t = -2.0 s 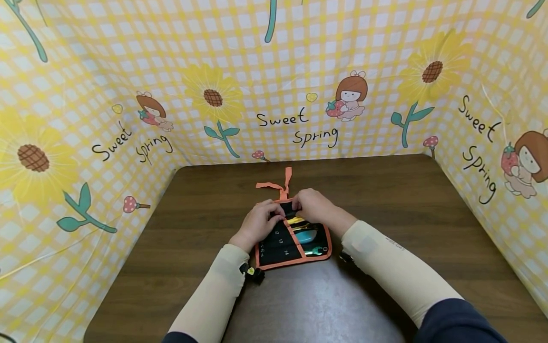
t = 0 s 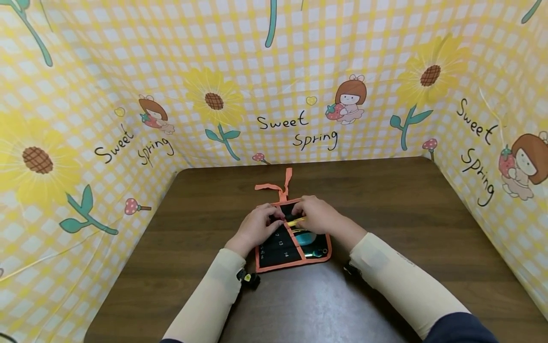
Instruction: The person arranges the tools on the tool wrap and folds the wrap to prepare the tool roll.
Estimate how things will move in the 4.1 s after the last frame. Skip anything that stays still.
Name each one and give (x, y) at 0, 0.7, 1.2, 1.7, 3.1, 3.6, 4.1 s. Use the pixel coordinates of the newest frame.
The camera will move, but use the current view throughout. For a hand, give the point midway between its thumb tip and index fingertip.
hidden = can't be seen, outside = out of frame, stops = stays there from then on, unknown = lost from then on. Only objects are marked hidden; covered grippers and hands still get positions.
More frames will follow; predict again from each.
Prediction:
black tool wrap with orange trim and ties: (292, 236) (292, 236) (292, 234) (293, 234) (314, 232) stops
left hand: (274, 220) (267, 237) (266, 250) (266, 248) (286, 242) stops
right hand: (284, 219) (302, 237) (311, 245) (314, 249) (334, 250) stops

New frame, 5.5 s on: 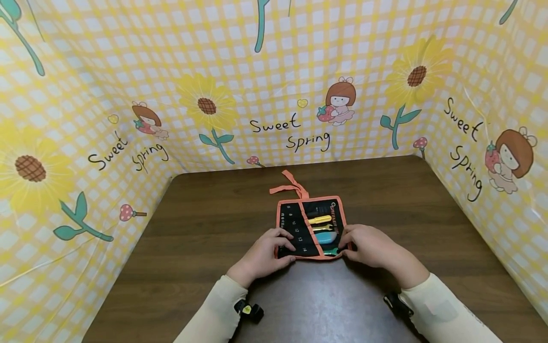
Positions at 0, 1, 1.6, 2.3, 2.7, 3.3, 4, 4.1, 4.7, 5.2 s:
black tool wrap with orange trim and ties: (311, 229) (307, 226) (307, 230) (309, 231) (312, 236) (313, 238) (315, 243) stops
left hand: (286, 254) (281, 244) (283, 246) (285, 252) (286, 250) (288, 250) (287, 246) stops
right hand: (331, 250) (329, 239) (327, 243) (326, 247) (327, 251) (326, 248) (325, 242) (325, 244) (325, 252) (324, 243)

